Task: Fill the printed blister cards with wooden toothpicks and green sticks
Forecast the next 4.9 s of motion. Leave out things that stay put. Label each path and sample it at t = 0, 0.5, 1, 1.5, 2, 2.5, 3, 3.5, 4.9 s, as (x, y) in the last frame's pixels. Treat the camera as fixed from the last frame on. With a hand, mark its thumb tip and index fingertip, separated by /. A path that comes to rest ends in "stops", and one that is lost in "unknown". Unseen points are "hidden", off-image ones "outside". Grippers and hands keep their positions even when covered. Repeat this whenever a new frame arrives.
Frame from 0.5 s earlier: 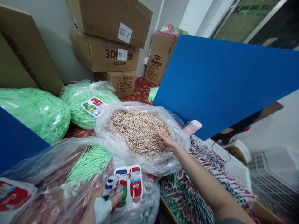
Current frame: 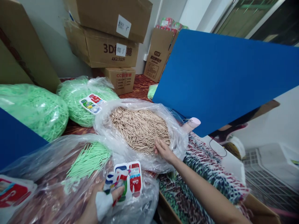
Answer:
printed green and red blister card: (115, 184) (118, 174) (120, 164) (121, 161) (125, 155) (99, 186) (93, 198) (91, 190) (85, 173)
bunch of wooden toothpicks: (156, 146) (149, 132) (138, 135) (127, 150) hidden hidden hidden hidden hidden
bunch of green sticks: hidden hidden hidden hidden hidden hidden (90, 162) (89, 158) (95, 137)
right hand: (155, 143)/(156, 146) (147, 127)/(147, 130) (134, 139)/(131, 140) (129, 149)/(125, 148) (132, 147)/(128, 134) (100, 187)/(106, 180) (89, 167)/(92, 163) (90, 163)/(90, 163) (92, 139)/(87, 140)

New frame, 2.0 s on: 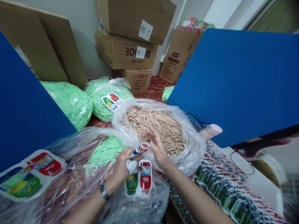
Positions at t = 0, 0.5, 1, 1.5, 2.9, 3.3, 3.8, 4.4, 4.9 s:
printed green and red blister card: (139, 151) (115, 173) (110, 183) (109, 176) (105, 160) (106, 159) (105, 160) (103, 160) (96, 165)
bunch of green sticks: hidden hidden (108, 152) (106, 149) (118, 129) (114, 135) (113, 145) (109, 154) hidden
left hand: (140, 155)/(136, 159) (119, 175)/(115, 181) (111, 190)/(99, 200) (107, 185)/(101, 194) (104, 167)/(99, 175) (106, 166)/(104, 170) (104, 167)/(104, 169) (103, 166)/(103, 166) (103, 168)/(103, 169)
right hand: (148, 144)/(144, 131) (118, 174)/(122, 170) (107, 156)/(109, 153) (107, 153)/(107, 154) (116, 131)/(112, 131) (109, 140)/(102, 144) (107, 151)/(102, 149) (106, 156)/(104, 137) (99, 160)/(83, 155)

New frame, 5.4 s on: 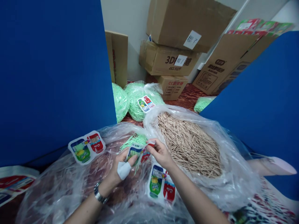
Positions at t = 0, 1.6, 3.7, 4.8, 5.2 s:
printed green and red blister card: (140, 154) (136, 158) (86, 147) stops
printed green and red blister card: (163, 185) (163, 185) (155, 170) (159, 172) (160, 173)
left hand: (136, 155)/(138, 153) (134, 157)/(133, 152) (162, 180)/(158, 174) unknown
right hand: (149, 145)/(147, 141) (144, 151)/(144, 146) (183, 170)/(182, 149) (193, 157)/(192, 154) (200, 147)/(199, 151)

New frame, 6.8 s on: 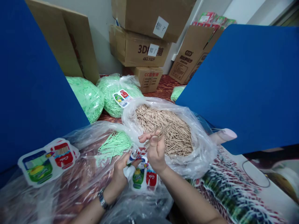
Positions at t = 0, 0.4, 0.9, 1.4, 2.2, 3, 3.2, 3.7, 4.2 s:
printed green and red blister card: (137, 155) (138, 157) (139, 155) (150, 144) (122, 172) (127, 172) (127, 172) (127, 174) (116, 172)
bunch of wooden toothpicks: (160, 134) (151, 138) (152, 138) (157, 139) hidden hidden hidden hidden hidden
left hand: (139, 160)/(139, 158) (135, 160)/(136, 164) (137, 158)/(137, 161) (149, 148)/(148, 152) (125, 174)/(121, 183) (124, 182)/(117, 188) (125, 183)/(117, 188) (124, 184)/(116, 190) (117, 179)/(111, 187)
right hand: (154, 137)/(149, 137) (154, 132)/(148, 136) (150, 140)/(144, 138) (169, 139)/(163, 125) (123, 173)/(127, 175) (122, 146)/(121, 147) (121, 146)/(121, 147) (119, 144)/(119, 145) (113, 142)/(116, 144)

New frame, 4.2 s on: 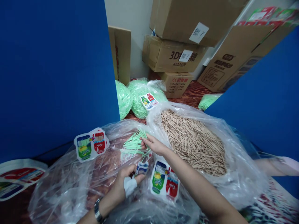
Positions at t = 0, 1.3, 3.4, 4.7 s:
printed green and red blister card: (142, 168) (137, 153) (97, 143) (109, 144)
printed green and red blister card: (165, 180) (165, 180) (166, 178) (159, 169)
left hand: (143, 175)/(136, 180) (137, 157)/(136, 160) (93, 144)/(78, 135) (165, 178)/(161, 176)
right hand: (141, 139)/(142, 142) (143, 143)/(138, 139) (170, 162)/(168, 161) (168, 169)/(166, 169)

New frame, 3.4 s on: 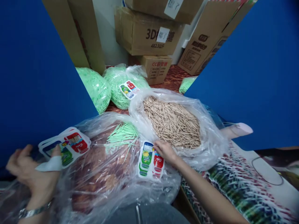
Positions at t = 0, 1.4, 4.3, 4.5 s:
printed green and red blister card: (65, 147) (78, 145) stops
printed green and red blister card: (151, 162) (144, 156) (157, 143) (160, 141)
bunch of wooden toothpicks: hidden hidden (188, 124) (200, 118)
left hand: (63, 148)/(37, 142) (149, 163)/(145, 162) (160, 147)/(157, 148) unknown
right hand: (154, 146)/(153, 146) (150, 155)/(149, 154) (192, 121)/(186, 122) (199, 120)/(191, 120)

